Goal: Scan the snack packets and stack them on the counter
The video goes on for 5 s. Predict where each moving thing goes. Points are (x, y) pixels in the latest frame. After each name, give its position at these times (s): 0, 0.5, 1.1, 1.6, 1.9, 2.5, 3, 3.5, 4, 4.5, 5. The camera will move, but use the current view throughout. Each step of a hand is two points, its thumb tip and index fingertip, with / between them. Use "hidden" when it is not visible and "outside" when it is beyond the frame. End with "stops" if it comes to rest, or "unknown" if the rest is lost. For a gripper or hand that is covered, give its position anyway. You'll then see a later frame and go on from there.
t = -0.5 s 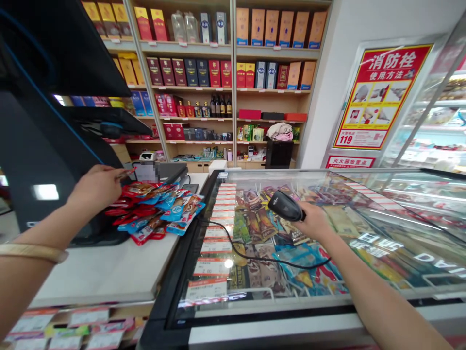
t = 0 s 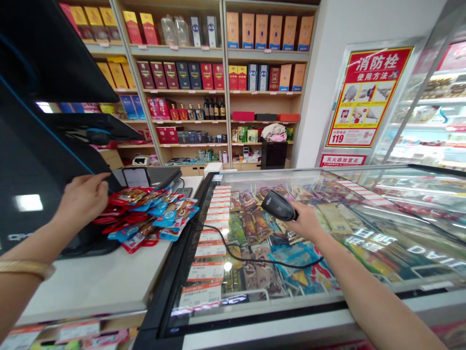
black barcode scanner: (278, 206) (277, 208) (276, 209) (274, 209) (274, 209) (270, 210) (270, 211) (269, 211) (267, 213) (269, 211) (290, 194)
red snack packet: (105, 191) (93, 202) (96, 194) (103, 194) stops
blue snack packet: (169, 212) (169, 212) (169, 212) (169, 212) (169, 212) (166, 213) (185, 194) (230, 200) (238, 205) (238, 206) (272, 226)
left hand: (107, 180)/(107, 175) (59, 230)/(45, 210) (98, 204)/(91, 190) (101, 199)/(96, 184) (169, 211)/(164, 198) (170, 212)/(165, 207) (181, 198)/(180, 199) (229, 207)/(221, 209) (236, 212)/(227, 214) (236, 211)/(227, 213) (262, 233)/(263, 220)
right hand: (283, 217)/(280, 210) (284, 218)/(279, 212) (282, 220)/(278, 213) (279, 220)/(276, 211) (276, 220)/(275, 211) (273, 222)/(274, 212) (273, 222)/(273, 211) (273, 224)/(272, 217) (273, 226)/(269, 218) (272, 225)/(271, 217) (291, 207)/(291, 202)

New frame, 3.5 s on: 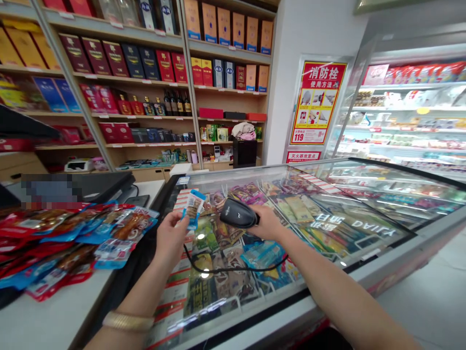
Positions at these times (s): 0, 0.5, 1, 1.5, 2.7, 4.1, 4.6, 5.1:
black barcode scanner: (238, 214) (236, 215) (238, 214) (258, 194) (251, 203) (243, 214) (233, 226) (241, 212)
blue snack packet: (193, 208) (202, 213) (201, 213) (238, 231) (266, 249) stops
clear and white snack packet: hidden hidden hidden hidden (141, 210) (187, 220) (195, 224) (197, 221)
left hand: (192, 216)/(184, 219) (201, 220)/(192, 223) (201, 219)/(191, 223) (231, 239)/(232, 224) (155, 214)/(150, 206) (200, 230)/(192, 215) (203, 231)/(198, 217) (211, 229)/(203, 220)
right hand: (243, 226)/(242, 219) (243, 228)/(239, 221) (242, 227)/(240, 219) (259, 206)/(259, 201) (255, 214)/(254, 210) (246, 226)/(245, 219) (241, 236)/(238, 229) (246, 225)/(244, 216)

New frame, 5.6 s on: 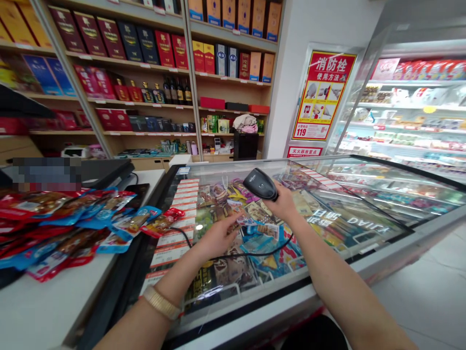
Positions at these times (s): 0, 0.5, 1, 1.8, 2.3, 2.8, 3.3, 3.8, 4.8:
black barcode scanner: (261, 185) (256, 188) (254, 191) (238, 211) (237, 210) (249, 196) (272, 182) (263, 188) (236, 215)
clear and white snack packet: (243, 221) (255, 225) stops
red snack packet: (163, 223) (175, 214) (174, 197) (197, 201) (200, 203) (200, 203) (229, 215) (239, 216) (239, 216)
blue snack packet: (136, 223) (136, 223) (136, 223) (136, 223) (136, 223) (136, 223) (136, 223) (148, 214) (186, 208)
left hand: (240, 235)/(244, 216) (181, 220)/(178, 216) (173, 202)/(174, 202) (193, 207)/(188, 201) (197, 207)/(191, 201) (198, 207)/(191, 202) (223, 219)/(222, 212) (160, 218)/(151, 217) (186, 207)/(182, 202)
right hand: (261, 198)/(262, 192) (258, 202)/(258, 195) (258, 204)/(258, 200) (248, 222)/(243, 217) (245, 221)/(244, 216) (255, 209)/(253, 201) (274, 193)/(275, 188) (267, 200)/(266, 193) (244, 225)/(240, 216)

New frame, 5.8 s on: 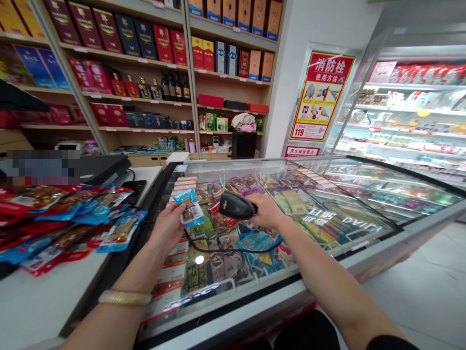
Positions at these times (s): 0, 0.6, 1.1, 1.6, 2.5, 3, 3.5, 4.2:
black barcode scanner: (237, 206) (275, 179) (270, 182) (263, 183) (231, 214) (233, 212) (262, 186) (262, 199)
blue snack packet: (189, 208) (220, 214) (215, 218) stops
blue snack packet: (122, 231) (122, 231) (114, 228) (150, 200) (197, 205) (197, 206) (213, 203) (213, 203)
left hand: (188, 206)/(188, 201) (217, 215)/(219, 199) (155, 217)/(151, 213) (153, 210)/(154, 197) (192, 204)/(191, 195) (193, 204)/(192, 196) (212, 197)/(214, 188) (182, 214)/(186, 211)
right hand: (244, 215)/(240, 206) (276, 191)/(278, 187) (273, 193)/(273, 184) (267, 194)/(267, 188) (239, 223)/(238, 216) (241, 221)/(240, 214) (266, 198)/(265, 191) (266, 204)/(264, 199)

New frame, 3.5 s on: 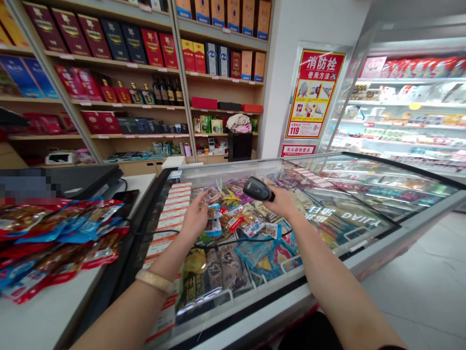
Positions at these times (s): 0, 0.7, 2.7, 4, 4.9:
black barcode scanner: (258, 190) (259, 203) (242, 199) (227, 213) (256, 193)
red snack packet: hidden hidden (81, 165) (179, 209) (227, 220)
left hand: (208, 205)/(209, 196) (177, 225)/(181, 221) (118, 187)/(102, 181) (183, 209)/(178, 209) (199, 216)/(202, 208)
right hand: (263, 202)/(261, 195) (263, 209)/(261, 203) (245, 211)/(245, 202) (235, 224)/(234, 217) (259, 205)/(257, 199)

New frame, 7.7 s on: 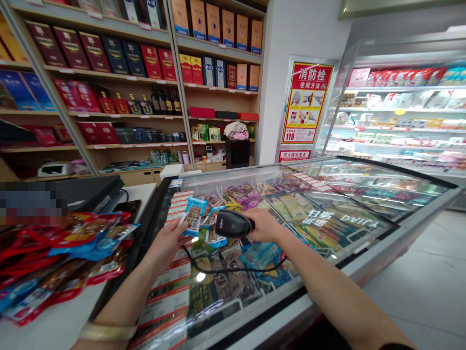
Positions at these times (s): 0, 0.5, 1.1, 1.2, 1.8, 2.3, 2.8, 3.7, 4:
black barcode scanner: (234, 225) (261, 194) (258, 198) (257, 199) (255, 200) (244, 212) (233, 226) (239, 215) (264, 191)
blue snack packet: (194, 217) (211, 219) stops
red snack packet: hidden (87, 227) (87, 227) (94, 224) (105, 204) (176, 213) (196, 216) (203, 216) (235, 218)
left hand: (193, 223)/(193, 219) (221, 227)/(222, 222) (124, 219)/(112, 212) (115, 225)/(100, 220) (112, 212)/(117, 206) (174, 222)/(176, 208) (185, 221)/(186, 221) (195, 220)/(193, 224) (221, 223)/(223, 217)
right hand: (240, 234)/(239, 227) (266, 207)/(264, 201) (263, 208)/(262, 204) (263, 209)/(260, 204) (260, 211)/(257, 207) (249, 223)/(247, 217) (244, 233)/(238, 225) (247, 225)/(243, 215) (267, 203)/(266, 197)

